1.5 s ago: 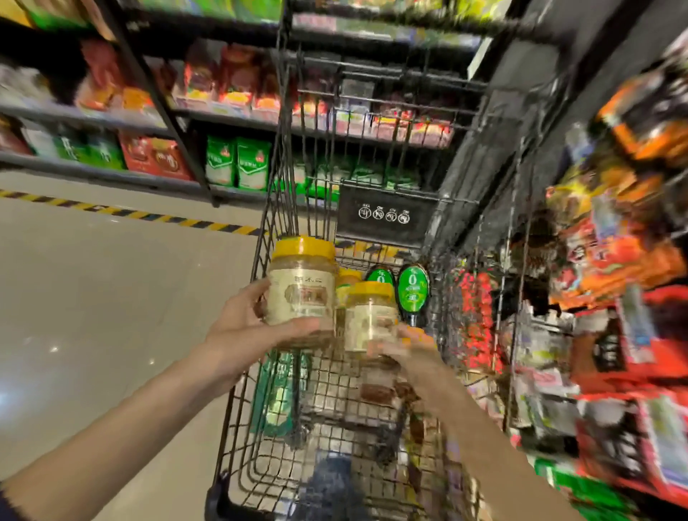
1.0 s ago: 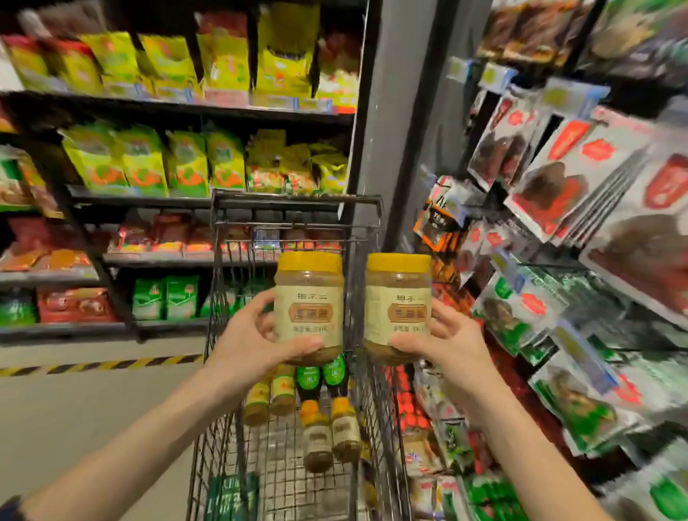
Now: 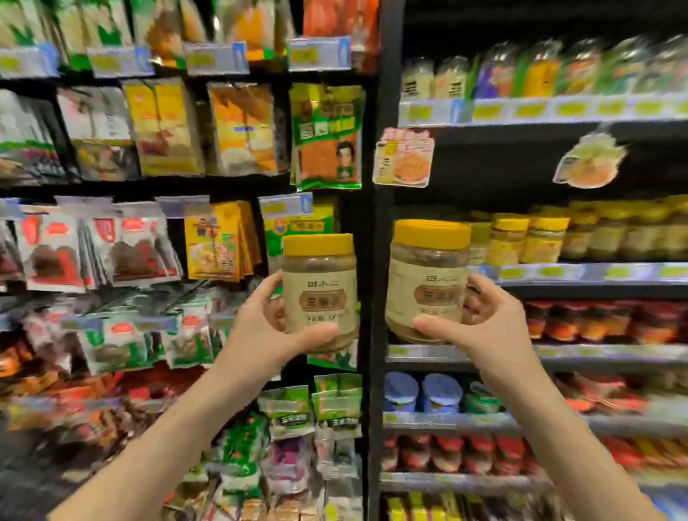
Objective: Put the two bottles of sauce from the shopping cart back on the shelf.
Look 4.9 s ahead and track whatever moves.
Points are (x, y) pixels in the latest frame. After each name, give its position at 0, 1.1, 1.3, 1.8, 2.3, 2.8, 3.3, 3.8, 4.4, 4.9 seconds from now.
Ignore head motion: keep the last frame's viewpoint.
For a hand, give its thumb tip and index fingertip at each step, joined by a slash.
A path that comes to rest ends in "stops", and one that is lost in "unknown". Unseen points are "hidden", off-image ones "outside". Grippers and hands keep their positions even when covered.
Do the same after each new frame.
yellow-lidded sesame paste jar with cream label: (428, 281) outside (669, 223) (597, 229) (577, 242) (575, 245) (578, 244) stops
yellow-lidded sesame paste jar with cream label: (319, 291) (655, 246) (621, 231) (582, 228) (584, 223) (596, 225) (649, 215) outside (651, 224) (637, 235)
left hand: (340, 335)/(311, 272) (648, 283)/(589, 234) (626, 264)/(561, 226) (573, 264)/(534, 225) (581, 255)/(535, 223) (587, 259)/(549, 223) (644, 248)/(597, 213) outside/(643, 204) (610, 279)/(589, 251) (591, 289)/(567, 264)
right hand: (420, 328)/(439, 273) outside (655, 253)/(668, 225) (592, 247)/(594, 226) (577, 262)/(572, 249) (574, 267)/(566, 251) (663, 194)/(631, 180) outside/(658, 190) (648, 225)/(617, 205) (624, 243)/(614, 217)

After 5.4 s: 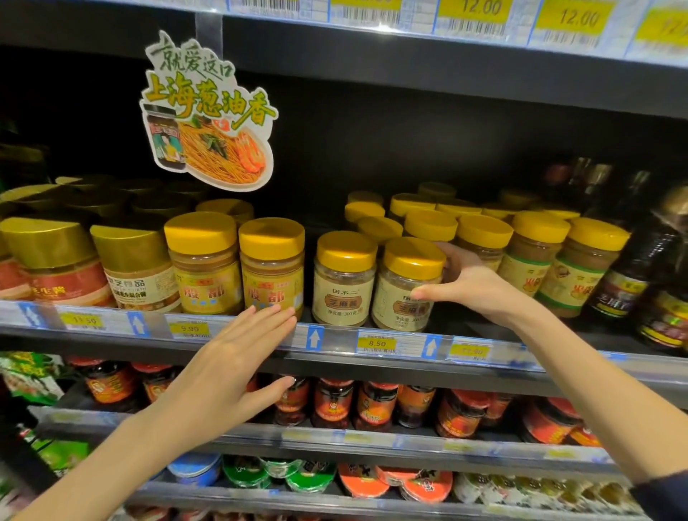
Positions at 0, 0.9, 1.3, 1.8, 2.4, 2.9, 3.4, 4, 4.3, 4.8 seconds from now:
yellow-lidded sesame paste jar with cream label: (407, 286) (392, 299) stops
left hand: (299, 381)/(300, 319) outside unknown
right hand: (411, 294)/(405, 244) (199, 517)/(199, 416) outside unknown

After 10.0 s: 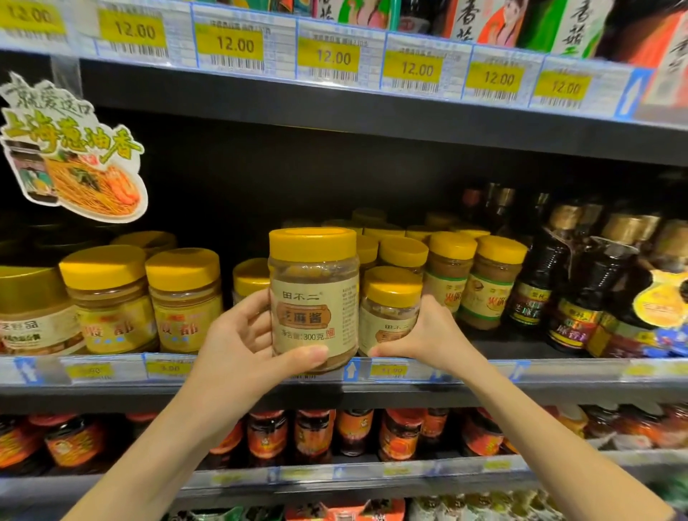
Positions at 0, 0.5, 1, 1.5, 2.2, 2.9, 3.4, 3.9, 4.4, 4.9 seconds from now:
yellow-lidded sesame paste jar with cream label: (314, 299) (370, 311) (495, 300) (511, 273) (450, 313) (446, 313) (442, 315) (442, 315) hidden hidden
left hand: (328, 372)/(307, 289) (387, 377)/(360, 299) (518, 367)/(466, 278) (481, 385)/(445, 299) (368, 412)/(334, 363) (363, 408)/(330, 366) (304, 452)/(307, 380) outside unknown
right hand: (364, 353)/(389, 313) (428, 279)/(431, 233) (498, 292)/(463, 229) (521, 262)/(479, 206) (442, 319)/(430, 264) (439, 318)/(429, 263) (443, 378)/(435, 300) outside outside unknown

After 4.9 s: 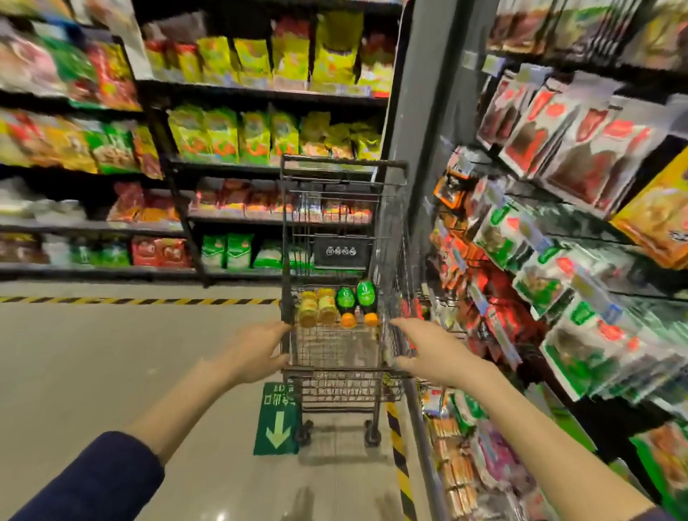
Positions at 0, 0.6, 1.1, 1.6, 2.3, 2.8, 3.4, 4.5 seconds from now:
hot pot sauce jar with yellow-green label: (308, 308) (308, 308) (308, 308) (308, 308) (312, 294) (314, 258) (309, 248) (316, 195)
hot pot sauce jar with yellow-green label: (327, 305) (327, 305) (327, 305) (327, 305) (327, 305) (327, 305) (321, 308) (368, 212)
left hand: (294, 351)/(296, 324) (289, 285)/(290, 272) (321, 285)/(312, 280) (319, 314)/(308, 320) (321, 301)/(317, 299) (326, 259)/(317, 266) (319, 253)/(315, 254) (317, 210)/(316, 200)
right hand: (394, 358)/(390, 317) (340, 287)/(341, 267) (349, 278)/(350, 272) (344, 300)/(345, 297) (340, 303)/(342, 302) (327, 300)/(333, 307) (313, 308)/(323, 316) (346, 223)/(356, 213)

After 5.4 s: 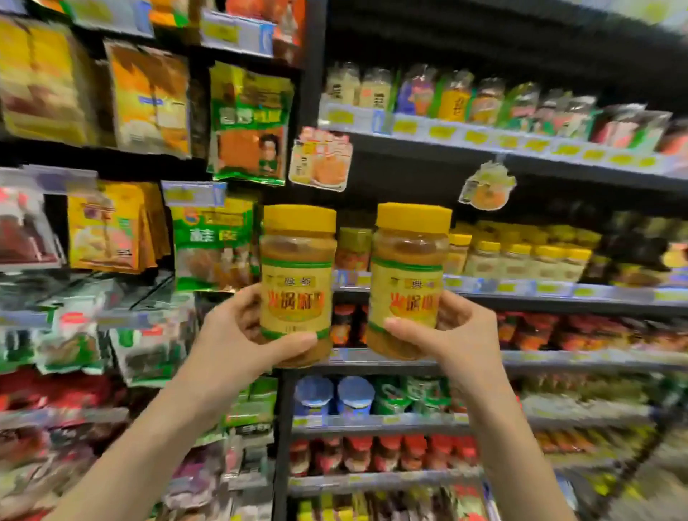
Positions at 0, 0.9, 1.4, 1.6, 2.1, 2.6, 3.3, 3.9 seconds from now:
hot pot sauce jar with yellow-green label: (297, 285) (600, 276) (582, 253) (588, 252) (602, 247) (603, 250) (620, 249) (617, 253)
hot pot sauce jar with yellow-green label: (406, 280) outside (669, 256) (668, 252) (636, 255) (613, 259) (608, 266) (611, 264)
left hand: (319, 349)/(302, 288) (611, 319)/(578, 279) (595, 284)/(563, 255) (594, 283)/(574, 254) (623, 273)/(580, 247) (619, 275)/(590, 250) (645, 274)/(606, 251) (635, 279)/(606, 253)
right hand: (386, 329)/(400, 296) (683, 322)/outside (642, 276)/(655, 261) (644, 269)/(654, 257) (620, 270)/(630, 258) (603, 273)/(612, 261) (602, 281)/(608, 267) (611, 276)/(615, 263)

